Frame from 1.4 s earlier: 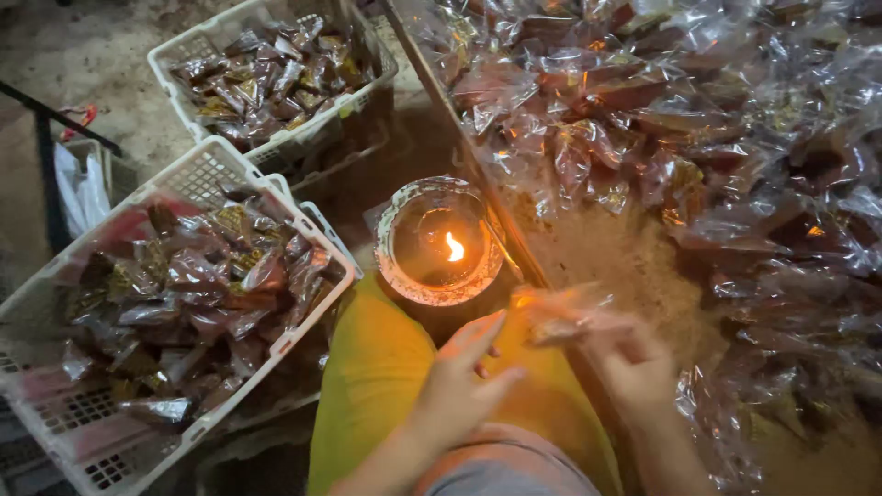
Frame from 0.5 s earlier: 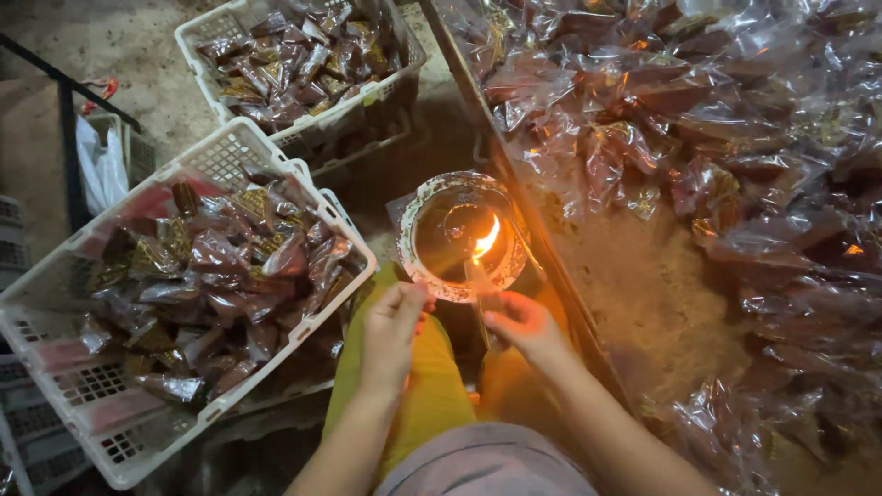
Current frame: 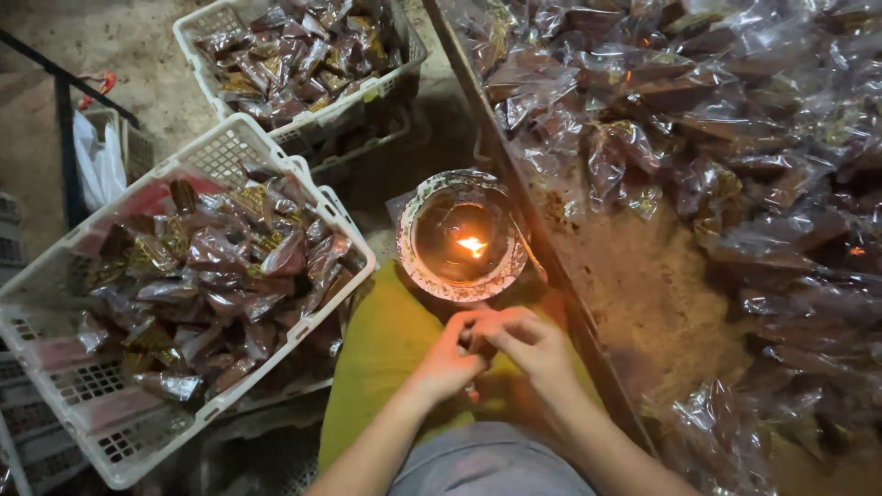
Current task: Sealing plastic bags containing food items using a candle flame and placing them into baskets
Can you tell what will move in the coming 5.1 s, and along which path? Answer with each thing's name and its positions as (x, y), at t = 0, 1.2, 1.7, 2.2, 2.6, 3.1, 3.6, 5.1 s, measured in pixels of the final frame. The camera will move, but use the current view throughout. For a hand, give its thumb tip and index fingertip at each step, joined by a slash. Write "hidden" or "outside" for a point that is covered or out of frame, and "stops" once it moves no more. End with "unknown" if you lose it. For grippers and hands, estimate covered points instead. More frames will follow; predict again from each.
clear plastic packet of brown food: hidden hidden (763, 326) (545, 328) (498, 358) (501, 361) (492, 360) (293, 311)
left hand: (491, 352)/(491, 320) (476, 444)/(494, 439) (582, 294)/(592, 296) (531, 363)/(541, 329) (457, 334)/(464, 347) (468, 326)/(469, 326) (495, 353)/(496, 354) (343, 304)/(394, 306)
right hand: (486, 331)/(479, 339) (821, 347)/(836, 346) (790, 318)/(786, 313) (580, 370)/(566, 326) (589, 309)/(594, 302) (545, 348)/(522, 355) (484, 390)/(499, 322) (679, 304)/(730, 297)

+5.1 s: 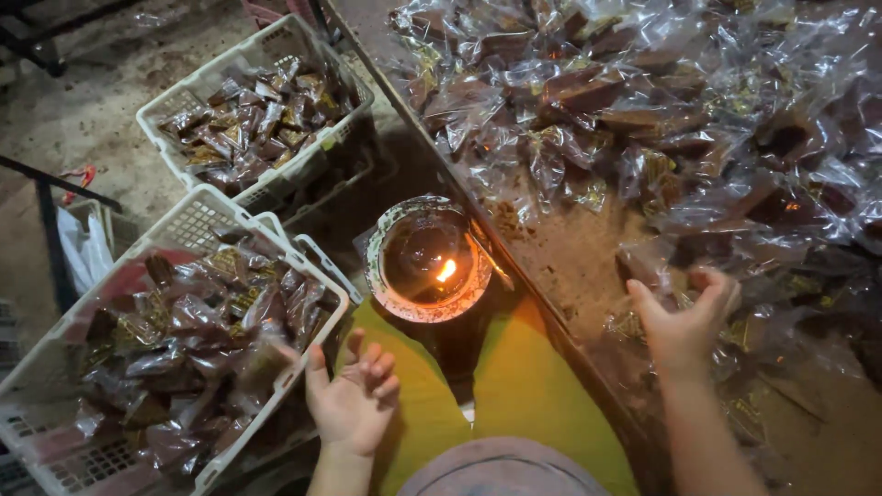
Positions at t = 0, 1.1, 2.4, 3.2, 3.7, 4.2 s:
clear plastic packet of brown food: (653, 271) (482, 384) (463, 310) (307, 337) hidden hidden
clear plastic packet of brown food: hidden hidden hidden (645, 319) (640, 299) (473, 358)
left hand: (311, 346)/(360, 339) (468, 380)/(472, 364) (434, 361)/(434, 348) (330, 354)/(319, 323) (420, 344)/(428, 326) (490, 357)/(493, 344)
right hand: (633, 289)/(677, 275) (513, 392)/(512, 388) (466, 307)/(461, 300) (614, 320)/(625, 304) (629, 313)/(625, 309) (519, 381)/(497, 361)

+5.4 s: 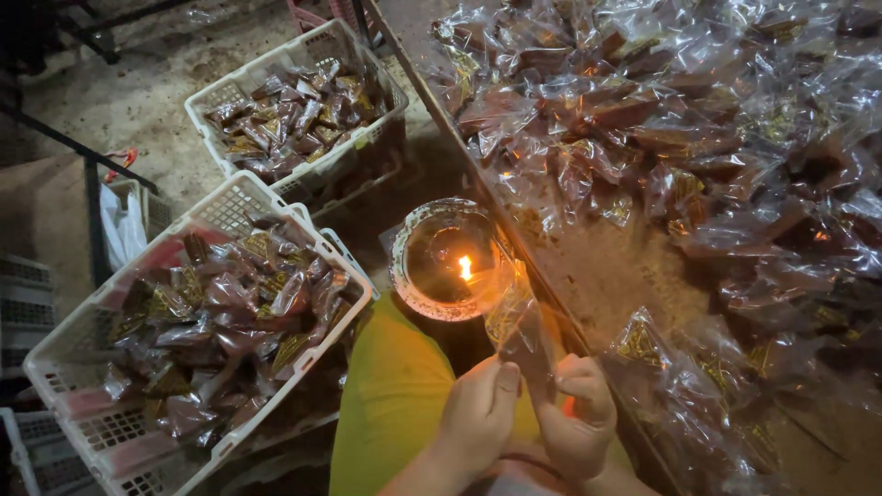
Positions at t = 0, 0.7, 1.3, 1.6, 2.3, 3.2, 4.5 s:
clear plastic packet of brown food: (521, 338) (515, 343) (491, 382) (484, 351) (473, 314) (309, 343) hidden
clear plastic packet of brown food: (639, 344) (639, 344) (639, 344) (639, 344) (639, 344) (648, 331) (506, 346)
left hand: (513, 365)/(522, 384) (526, 406)/(518, 390) (479, 352)/(464, 371) (485, 366)/(463, 316) (488, 342)/(489, 350) (323, 344)/(319, 331) (494, 368)/(492, 354)
right hand: (527, 379)/(553, 395) (552, 358)/(551, 371) (521, 387)/(521, 346) (506, 359)/(492, 361) (473, 297)/(473, 308) (663, 357)/(672, 332) (525, 340)/(528, 341)

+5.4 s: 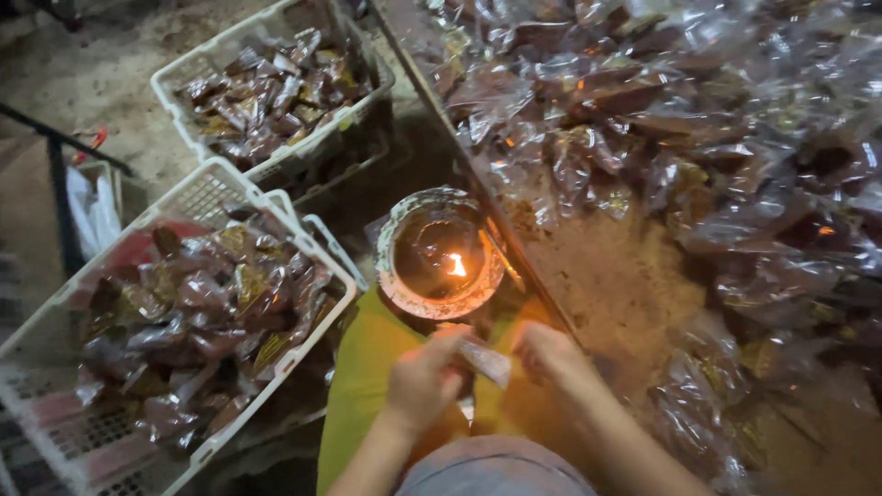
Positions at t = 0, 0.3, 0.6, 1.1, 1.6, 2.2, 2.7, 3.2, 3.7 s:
clear plastic packet of brown food: (480, 360) (357, 365) (239, 371) stops
clear plastic packet of brown food: hidden hidden (729, 348) (545, 358) (514, 386) (477, 355) (458, 361) (466, 288) (469, 344)
left hand: (451, 364)/(460, 328) (263, 349)/(227, 346) (352, 343)/(339, 317) (472, 370)/(477, 377) (498, 395)/(499, 386) (463, 360)/(455, 341) (460, 348)/(493, 349) (403, 323)/(418, 294) (459, 349)/(483, 349)
right hand: (524, 326)/(523, 356) (778, 333)/(819, 353) (723, 347)/(727, 345) (596, 314)/(589, 335) (537, 329)/(556, 351) (511, 368)/(514, 370) (464, 382)/(483, 306) (471, 307)/(485, 297) (476, 348)/(471, 334)

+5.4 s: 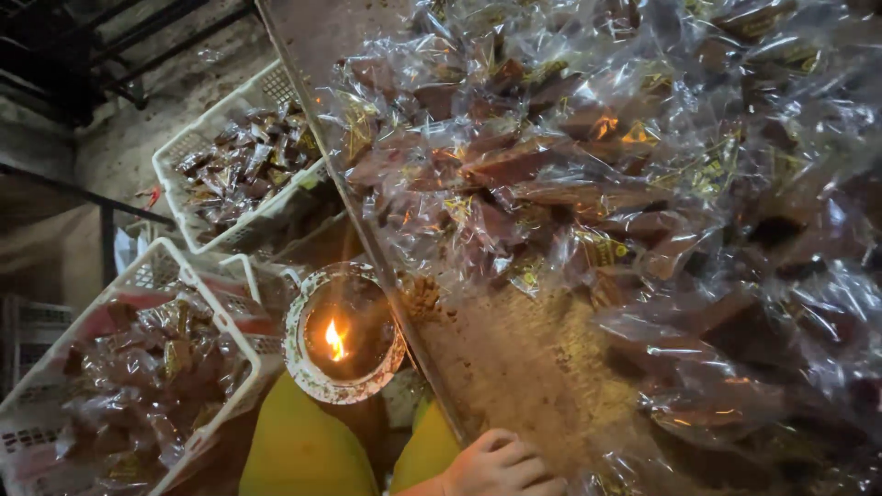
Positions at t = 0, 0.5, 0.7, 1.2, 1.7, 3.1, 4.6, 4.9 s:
clear plastic packet of brown food: hidden hidden hidden (508, 363) (466, 438) (481, 410) hidden hidden
left hand: (550, 475)/(558, 479) (548, 471)/(569, 439) (562, 487)/(561, 410) (512, 392)/(521, 391) (463, 472)/(483, 437) (479, 464)/(483, 443) outside (544, 448)/(563, 430)

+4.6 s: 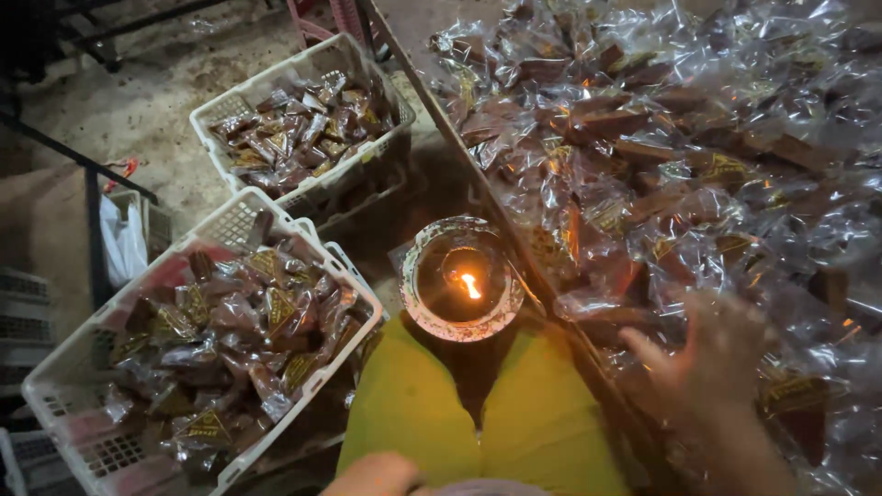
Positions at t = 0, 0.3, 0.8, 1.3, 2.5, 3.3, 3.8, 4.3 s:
clear plastic packet of brown food: hidden (586, 314) (558, 331) (490, 406) (472, 366) (473, 384) (239, 329) hidden
clear plastic packet of brown food: hidden hidden hidden (590, 310) (590, 310) (590, 310) (601, 294) (596, 311)
left hand: (451, 479)/(431, 486) (517, 363)/(537, 358) (530, 349)/(543, 345) (501, 417)/(507, 391) (482, 391)/(476, 383) (460, 368)/(480, 327) (294, 366)/(271, 352) (464, 388)/(461, 349)
right hand: (627, 337)/(655, 317) (609, 356)/(599, 342) (566, 371)/(555, 342) (514, 403)/(509, 396) (488, 368)/(486, 345) (489, 343)/(503, 380) (590, 339)/(593, 309) (584, 339)/(590, 315)

